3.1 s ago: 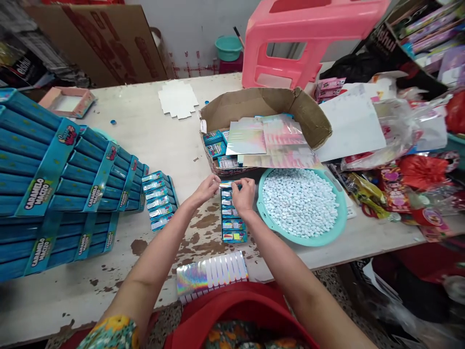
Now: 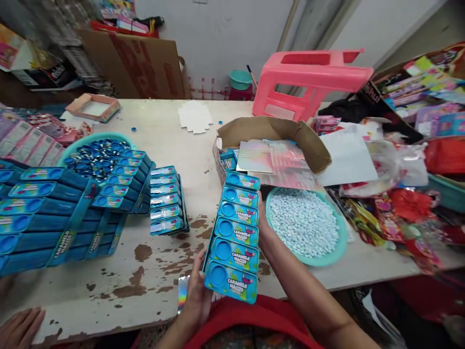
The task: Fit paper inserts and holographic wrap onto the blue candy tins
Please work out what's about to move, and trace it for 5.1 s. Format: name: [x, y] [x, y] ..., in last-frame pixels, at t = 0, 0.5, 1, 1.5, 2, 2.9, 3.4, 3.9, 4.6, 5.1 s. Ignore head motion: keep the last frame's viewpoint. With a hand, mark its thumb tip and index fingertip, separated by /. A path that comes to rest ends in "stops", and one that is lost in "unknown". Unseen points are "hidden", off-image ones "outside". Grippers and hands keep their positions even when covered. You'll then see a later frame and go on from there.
holographic sticker sheet: [185, 293] [185, 293] [219, 289] [228, 298] [228, 294] [253, 300] [253, 300] [229, 301] [228, 307] [251, 310]

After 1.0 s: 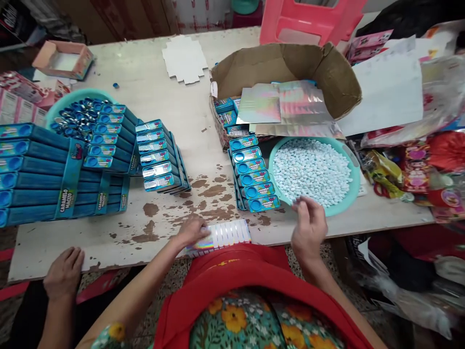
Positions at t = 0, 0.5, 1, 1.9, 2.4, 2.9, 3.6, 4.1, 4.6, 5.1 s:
holographic sticker sheet: [220, 236] [229, 247] [229, 244] [246, 242] [246, 242] [226, 243] [223, 248] [240, 249] [240, 249] [226, 241]
left hand: [210, 220]/[207, 215] [214, 237]/[216, 239] [216, 231]/[214, 236] [255, 219]/[253, 213] [240, 212]/[241, 206] [210, 235]/[209, 233] [213, 228]/[215, 224] [245, 194]/[244, 191] unknown
right hand: [304, 206]/[302, 197] [241, 234]/[241, 233] [229, 245]/[222, 236] [271, 212]/[270, 212] [268, 200]/[277, 196] [233, 243]/[228, 236] [223, 241]/[226, 244] [263, 191]/[265, 194] [269, 188]/[274, 187] [214, 243]/[208, 227]

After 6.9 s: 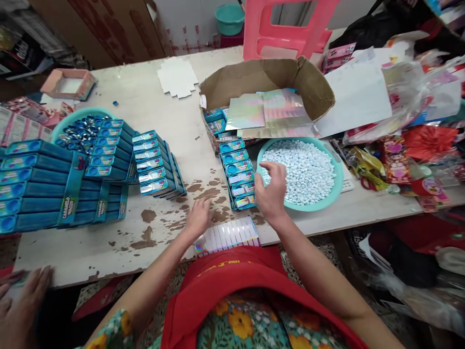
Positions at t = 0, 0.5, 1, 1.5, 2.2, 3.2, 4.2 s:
left hand: [213, 216]/[215, 206] [196, 236]/[196, 238] [198, 229]/[200, 226] [224, 174]/[225, 171] [214, 205]/[217, 192] [190, 239]/[192, 233] [214, 198]/[215, 200]
right hand: [255, 180]/[255, 173] [204, 244]/[198, 232] [206, 235]/[207, 236] [239, 170]/[239, 172] [253, 163]/[253, 159] [201, 253]/[194, 242] [222, 193]/[224, 196]

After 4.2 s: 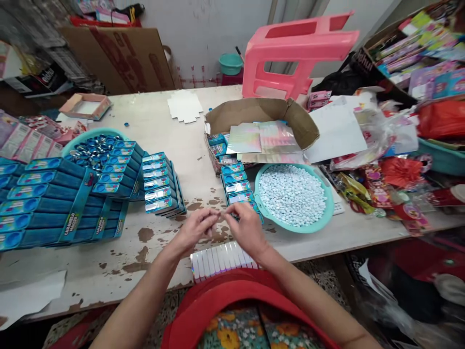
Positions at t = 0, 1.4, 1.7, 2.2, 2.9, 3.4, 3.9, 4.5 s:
holographic sticker sheet: [223, 261] [226, 257] [226, 261] [230, 273] [220, 271] [219, 263] [218, 261] [214, 261]
left hand: [219, 217]/[219, 219] [203, 252]/[201, 251] [201, 259]/[204, 260] [202, 297]/[208, 285] [233, 263]/[234, 252] [233, 251]/[230, 258] [220, 251]/[212, 256] [196, 250]/[197, 249]
right hand: [226, 213]/[227, 216] [256, 229]/[256, 225] [251, 256]/[255, 246] [257, 269]/[252, 256] [243, 259]/[244, 248] [244, 250]/[241, 245] [243, 245]/[244, 252] [242, 243]/[244, 250]

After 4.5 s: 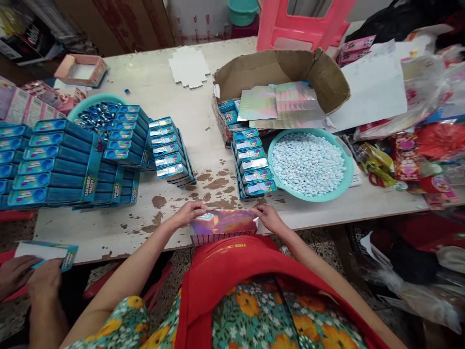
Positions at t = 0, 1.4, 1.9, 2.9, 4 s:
left hand: [207, 213]/[207, 213] [198, 219]/[195, 222] [218, 213]/[215, 207] [246, 213]/[244, 218] [257, 203]/[256, 204]
right hand: [251, 209]/[253, 215] [250, 210]/[251, 216] [251, 209]/[253, 215] [252, 211]/[251, 216] [267, 197]/[266, 199]

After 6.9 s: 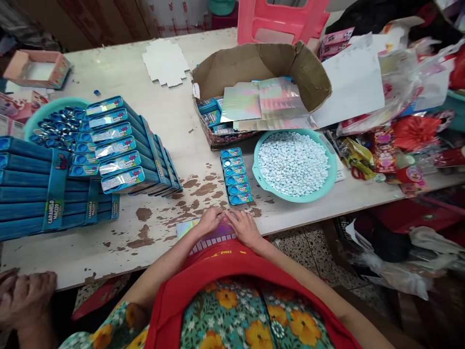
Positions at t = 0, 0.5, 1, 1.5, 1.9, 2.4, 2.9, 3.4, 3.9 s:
holographic sticker sheet: [211, 234] [210, 233] [214, 232] [214, 232] [219, 230] [213, 232] stops
left hand: [224, 214]/[222, 221] [227, 213]/[230, 207] [228, 202]/[230, 198] [226, 209]/[226, 207] [223, 227]/[222, 221] [220, 217]/[217, 222] [217, 214]/[216, 220] [231, 197]/[232, 198] [222, 195]/[225, 193]
right hand: [232, 224]/[226, 214] [239, 221]/[242, 223] [243, 199]/[245, 201] [246, 194]/[249, 191] [243, 220]/[244, 217] [236, 222]/[235, 208] [230, 227]/[229, 227] [242, 193]/[243, 195] [245, 185]/[243, 183]

